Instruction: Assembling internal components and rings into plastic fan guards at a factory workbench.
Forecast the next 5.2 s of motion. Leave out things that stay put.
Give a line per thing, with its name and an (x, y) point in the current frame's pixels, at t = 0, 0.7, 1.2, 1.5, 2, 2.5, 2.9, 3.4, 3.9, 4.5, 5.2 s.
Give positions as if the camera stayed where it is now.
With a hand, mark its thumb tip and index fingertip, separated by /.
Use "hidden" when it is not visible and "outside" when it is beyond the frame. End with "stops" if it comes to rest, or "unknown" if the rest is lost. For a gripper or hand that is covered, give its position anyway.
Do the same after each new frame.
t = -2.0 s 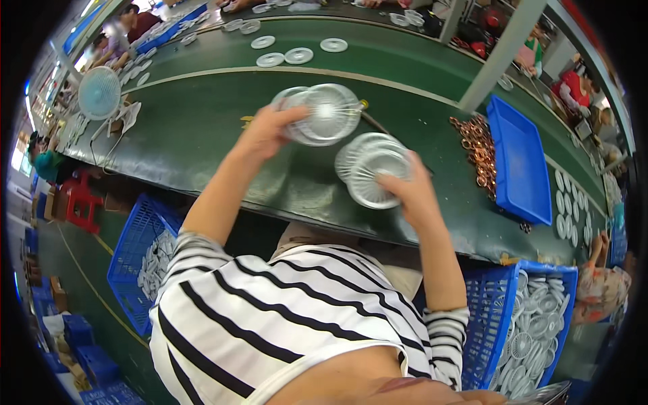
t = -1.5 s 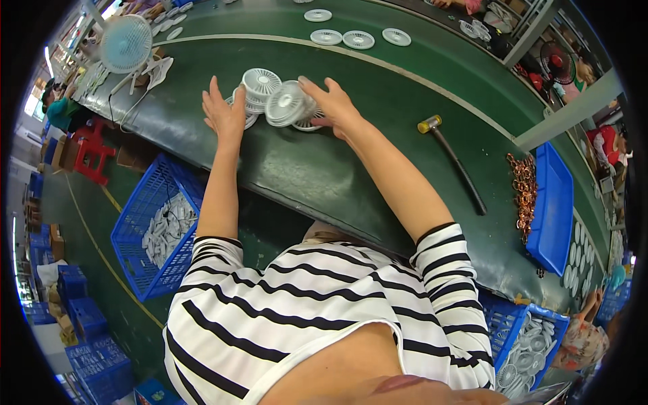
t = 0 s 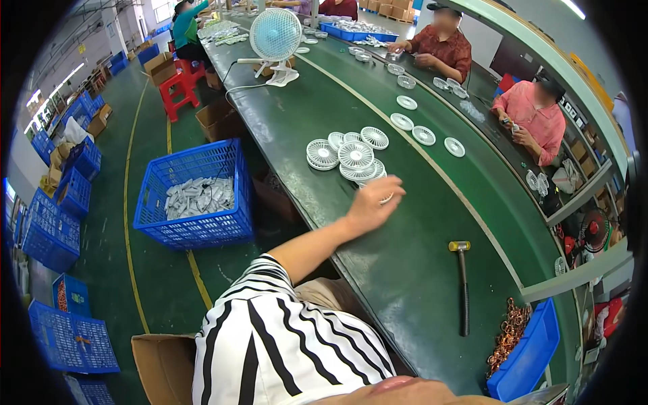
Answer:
white desk fan with blue blades: (275, 38) (275, 38) (276, 42) (274, 45) (277, 45) (288, 38) (290, 38) (294, 38) (292, 41) stops
left hand: (394, 198)/(397, 190) (274, 81)/(263, 79) (273, 74)/(266, 67) (272, 70)/(266, 64) (273, 70)/(271, 68) (281, 78)/(278, 73) (287, 77)/(285, 73) (295, 75)/(290, 73) stops
right hand: outside (394, 286)/(396, 278) (392, 286)/(396, 282) (393, 292)/(399, 288) (393, 289)/(396, 282) (393, 291)/(396, 281) (392, 284)/(394, 274) (391, 284)/(394, 275) (393, 295)/(395, 285) (396, 291)/(400, 283) (398, 290)/(400, 284)

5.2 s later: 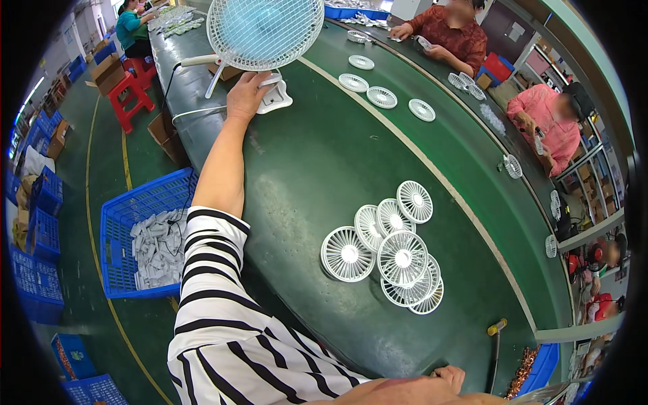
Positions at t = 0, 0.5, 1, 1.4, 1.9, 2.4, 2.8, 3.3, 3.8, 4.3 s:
left hand: (266, 84)/(265, 75) (255, 86)/(262, 77) (257, 100)/(255, 76) (269, 126)/(264, 105) (290, 274)/(293, 260) (442, 356)/(453, 348) (443, 387)/(451, 389) (441, 392)/(447, 394) outside outside
right hand: (432, 373)/(436, 369) (433, 373)/(435, 370) (431, 372)/(435, 369) (434, 364)/(437, 363) (455, 391)/(459, 390) outside outside outside unknown

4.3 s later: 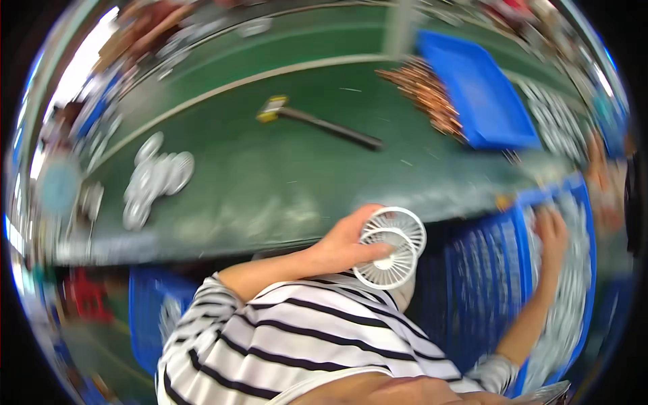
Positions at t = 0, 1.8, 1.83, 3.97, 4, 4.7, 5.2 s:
pair of white fan guards: (390, 246) (200, 159) (200, 159) (200, 159) (200, 159) hidden hidden
bunch of white fan guards: hidden (484, 239) (467, 249) (316, 181) (297, 172) (195, 164) (223, 161)
bunch of white fan guards: hidden hidden hidden (408, 179) (382, 179) (234, 140) (234, 140)
left hand: (391, 248)/(393, 214) (403, 265)/(417, 203) (414, 285)/(430, 204) (311, 202)/(301, 170) (294, 195)/(282, 165) (186, 177)/(172, 163) (221, 152)/(206, 132)
right hand: (542, 220)/(536, 219) (509, 258)/(517, 228) (476, 267)/(485, 230) (443, 205)/(438, 151) (411, 197)/(404, 146) (282, 147)/(285, 119) (535, 327)/(563, 304)

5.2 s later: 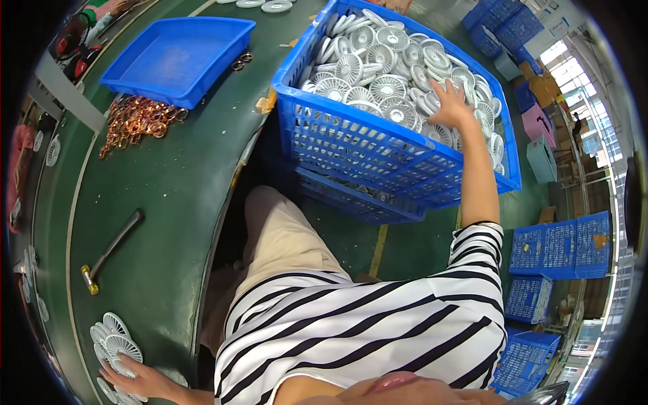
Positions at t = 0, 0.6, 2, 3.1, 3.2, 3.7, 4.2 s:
bunch of white fan guards: hidden hidden (363, 68) (359, 69) (359, 70) (363, 78) (371, 37)
bunch of white fan guards: hidden hidden (411, 94) (398, 87) (400, 86) (389, 93) (406, 56)
left hand: (116, 355)/(100, 357) (140, 311)/(126, 300) (359, 86)/(368, 64) (357, 80)/(365, 69) (358, 79)/(366, 67) (357, 78)/(360, 68) (379, 45)/(363, 24)
right hand: (430, 119)/(428, 79) (438, 95)/(437, 86) (416, 116)/(403, 83) (387, 100)/(380, 76) (390, 97)/(381, 75) (384, 99)/(376, 77) (407, 56)/(409, 38)

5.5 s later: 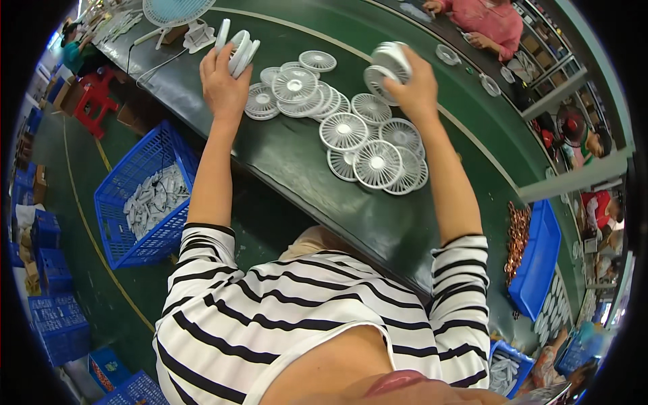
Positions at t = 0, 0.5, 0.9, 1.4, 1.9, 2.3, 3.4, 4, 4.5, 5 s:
bunch of white fan guards: (278, 83) (278, 83) (278, 83) (242, 72) (303, 72) stops
bunch of white fan guards: (304, 93) (304, 93) (304, 93) (263, 71) (329, 94) stops
bunch of white fan guards: (346, 140) (346, 140) (346, 140) (288, 113) (295, 113) stops
bunch of white fan guards: (397, 154) (397, 154) (379, 152) (341, 106) (349, 86) stops
bunch of white fan guards: (236, 51) (251, 58) (253, 51) stops
bunch of white fan guards: (389, 69) (313, 64) (319, 42) stops
round white fan guard: (378, 163) (378, 163) (378, 163) (378, 163) (328, 148) (321, 147) (414, 204) (457, 216) (459, 224) (443, 227)
copper ring: hidden hidden hidden hidden hidden hidden (490, 256) (452, 219) (442, 221) hidden
left hand: (250, 67)/(235, 45) (253, 78)/(246, 53) (314, 180)/(316, 139) (279, 137)/(283, 107) (299, 157)/(306, 125) (304, 142)/(312, 121) (389, 214)/(402, 189) (443, 202)/(440, 205) (433, 228)/(443, 200) (421, 247)/(445, 235)
right hand: (388, 81)/(401, 49) (326, 91)/(325, 53) (385, 200)/(411, 153) (342, 151)/(353, 106) (385, 144)/(395, 127) (497, 263)/(503, 269) (486, 259)/(488, 260) (444, 225)/(452, 225) (437, 227)/(449, 217) (489, 251)/(495, 249)

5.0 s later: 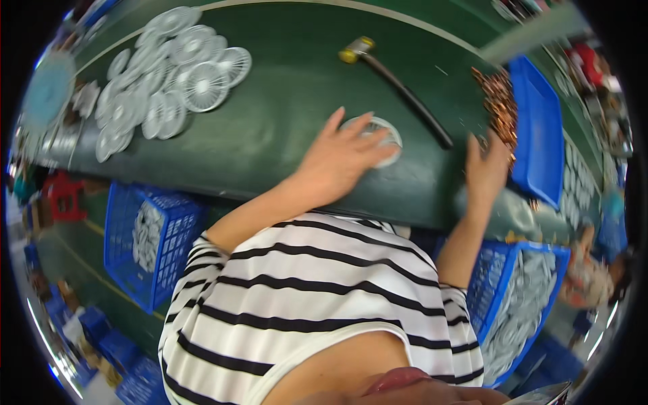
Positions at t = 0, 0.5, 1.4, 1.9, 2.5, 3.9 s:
round white fan guard: (205, 86) (200, 80) (369, 128) (371, 143) (365, 123) (366, 138)
round white fan guard: hidden hidden (196, 44) (196, 44) (196, 44) (349, 107)
copper ring: (486, 144) (489, 144) (376, 127) hidden hidden hidden
left hand: (368, 170)/(390, 145) (231, 82)/(195, 60) (351, 109)/(355, 113) (362, 134)/(363, 125) (359, 146)/(367, 115) (321, 100)/(335, 91)
right hand: (469, 141)/(478, 136) (492, 140)/(494, 146) (371, 140)/(379, 137) (362, 163)/(371, 142) (491, 137)/(497, 143) (395, 150)/(407, 150)

